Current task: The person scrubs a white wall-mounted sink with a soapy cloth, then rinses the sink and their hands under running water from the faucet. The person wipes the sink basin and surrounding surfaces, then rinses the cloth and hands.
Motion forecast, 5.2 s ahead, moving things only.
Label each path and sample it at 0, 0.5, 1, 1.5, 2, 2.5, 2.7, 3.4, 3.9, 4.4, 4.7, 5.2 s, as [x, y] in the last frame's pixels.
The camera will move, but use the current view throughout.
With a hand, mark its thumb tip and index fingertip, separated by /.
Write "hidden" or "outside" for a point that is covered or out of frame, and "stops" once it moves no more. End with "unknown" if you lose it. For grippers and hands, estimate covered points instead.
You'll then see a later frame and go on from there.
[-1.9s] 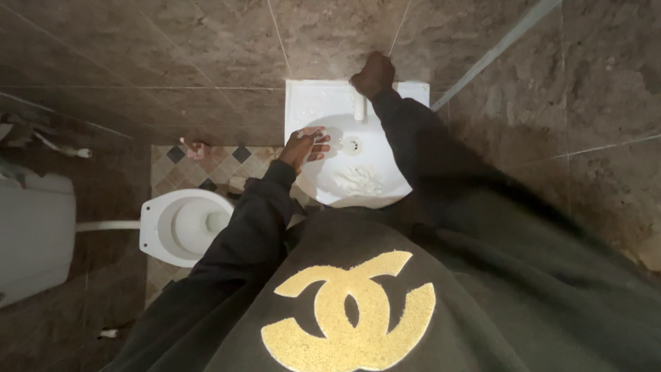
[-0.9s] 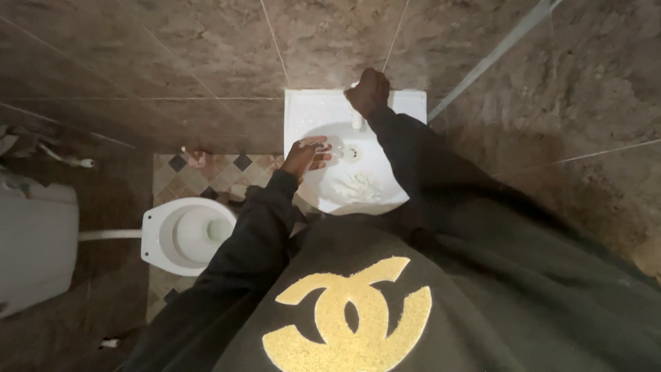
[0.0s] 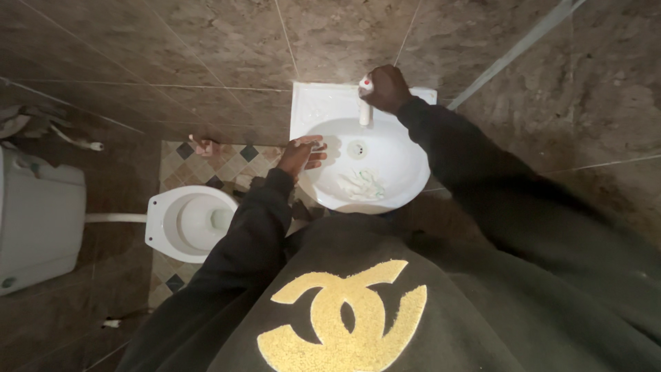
left hand: [315, 143]/[321, 139] [308, 143]/[315, 139] [310, 145]/[316, 142] [313, 146]/[321, 141] [308, 146]/[316, 143] [309, 146]/[315, 142] [310, 146]/[318, 143] [316, 148]/[319, 147] [314, 154]/[318, 153] [311, 164]/[315, 161] [316, 167]/[319, 164] [354, 183]/[342, 180]
right hand: [362, 92]/[371, 86] [366, 94]/[370, 84] [369, 97]/[367, 84] [353, 99]/[362, 91] [362, 102]/[365, 89] [365, 100]/[365, 88] [362, 98]/[363, 86] [373, 126]/[363, 123] [364, 126]/[360, 119] [368, 121]/[362, 122] [361, 134]/[359, 141] [345, 141]/[347, 150]

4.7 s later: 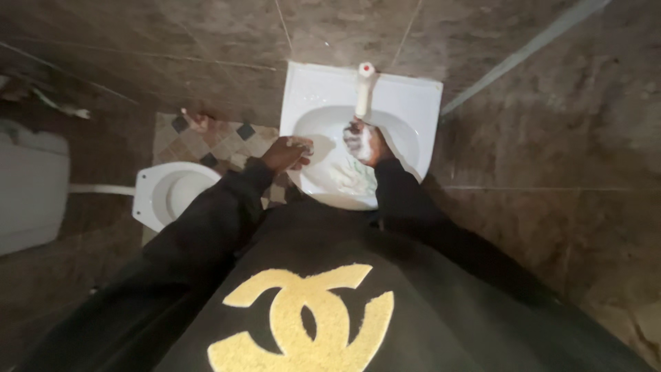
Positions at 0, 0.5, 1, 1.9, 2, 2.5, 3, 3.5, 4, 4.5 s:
left hand: [305, 148]/[310, 145] [343, 169]/[332, 165] [343, 125]/[363, 137] [321, 147]/[330, 145] [319, 150]/[328, 147] [315, 156]/[323, 152] [315, 152]/[325, 150] [352, 149]/[361, 144] [329, 118]/[355, 124] [323, 125]/[338, 132]
right hand: [356, 118]/[354, 125] [334, 123]/[336, 132] [337, 153]/[333, 149] [368, 109]/[361, 107] [370, 107]/[362, 107] [367, 103]/[363, 104] [363, 116]/[363, 117] [337, 134]/[328, 141] [340, 177]/[322, 164] [380, 115]/[368, 112]

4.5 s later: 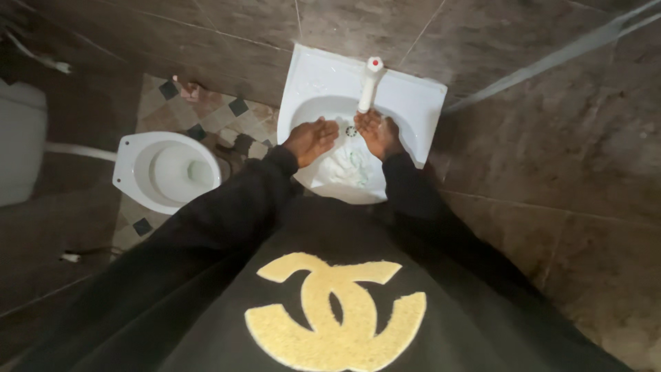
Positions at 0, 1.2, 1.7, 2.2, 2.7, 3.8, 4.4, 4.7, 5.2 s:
left hand: [320, 120]/[334, 128] [315, 134]/[322, 140] [314, 126]/[325, 128] [364, 153]/[365, 136] [338, 169]/[352, 138] [314, 169]/[326, 136] [318, 162]/[327, 132] [322, 162]/[333, 129] [356, 157]/[362, 125]
right hand: [378, 115]/[366, 111] [366, 99]/[361, 102] [363, 120]/[356, 124] [333, 159]/[324, 154] [356, 137]/[350, 126] [373, 99]/[360, 100] [368, 102]/[359, 104] [369, 116]/[364, 121] [333, 160]/[323, 148]

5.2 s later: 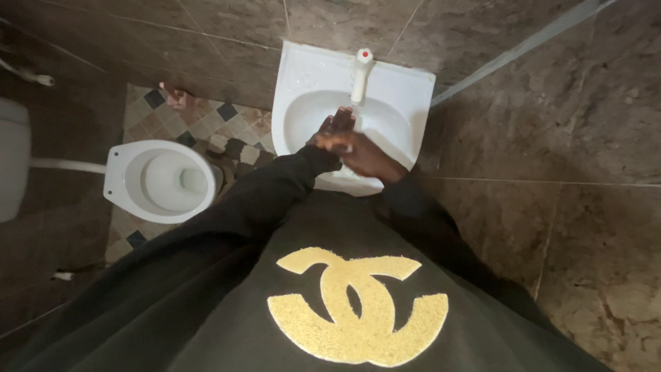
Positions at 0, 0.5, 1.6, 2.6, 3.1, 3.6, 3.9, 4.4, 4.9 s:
left hand: [351, 147]/[355, 115] [326, 164]/[338, 119] [305, 156]/[314, 121] [318, 129]/[318, 134] [340, 134]/[347, 137] [325, 121]/[335, 129] [320, 129]/[327, 132] [314, 129]/[322, 132] [319, 124]/[328, 129]
right hand: [330, 149]/[319, 138] [360, 111]/[352, 112] [354, 93]/[350, 95] [354, 109]/[346, 115] [340, 128]/[334, 128] [369, 103]/[356, 101] [356, 95]/[351, 94] stops

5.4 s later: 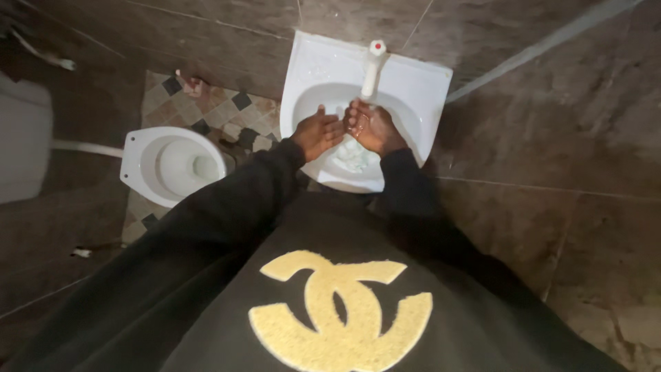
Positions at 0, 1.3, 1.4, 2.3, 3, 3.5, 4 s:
left hand: [320, 109]/[337, 120] [342, 111]/[351, 113] [340, 114]/[349, 117] [340, 121]/[347, 120] [360, 123]/[358, 104] [355, 112]/[366, 107] [341, 117]/[350, 121]
right hand: [362, 101]/[357, 105] [382, 91]/[373, 87] [380, 88]/[374, 85] [385, 89]/[380, 92] [348, 114]/[341, 120] [391, 108]/[381, 111] [383, 85]/[378, 86]

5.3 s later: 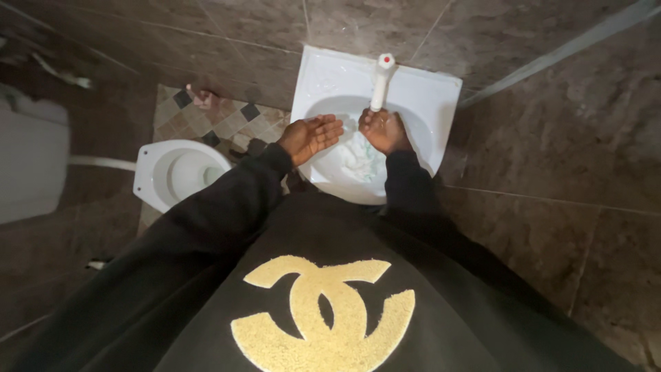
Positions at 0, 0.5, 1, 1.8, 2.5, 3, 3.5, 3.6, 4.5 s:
left hand: [318, 117]/[333, 120] [360, 153]/[370, 141] [355, 139]/[357, 135] [355, 89]/[354, 92] [351, 90]/[353, 92] [352, 93]/[352, 97] [356, 109]/[353, 114] [362, 107]/[359, 112] [348, 103]/[352, 108]
right hand: [379, 109]/[375, 111] [356, 135]/[347, 140] [354, 156]/[350, 154] [377, 171]/[372, 170] [366, 176]/[360, 173] [367, 176]/[362, 176] [366, 144]/[355, 148] [348, 153]/[349, 149] [346, 139]/[343, 139]

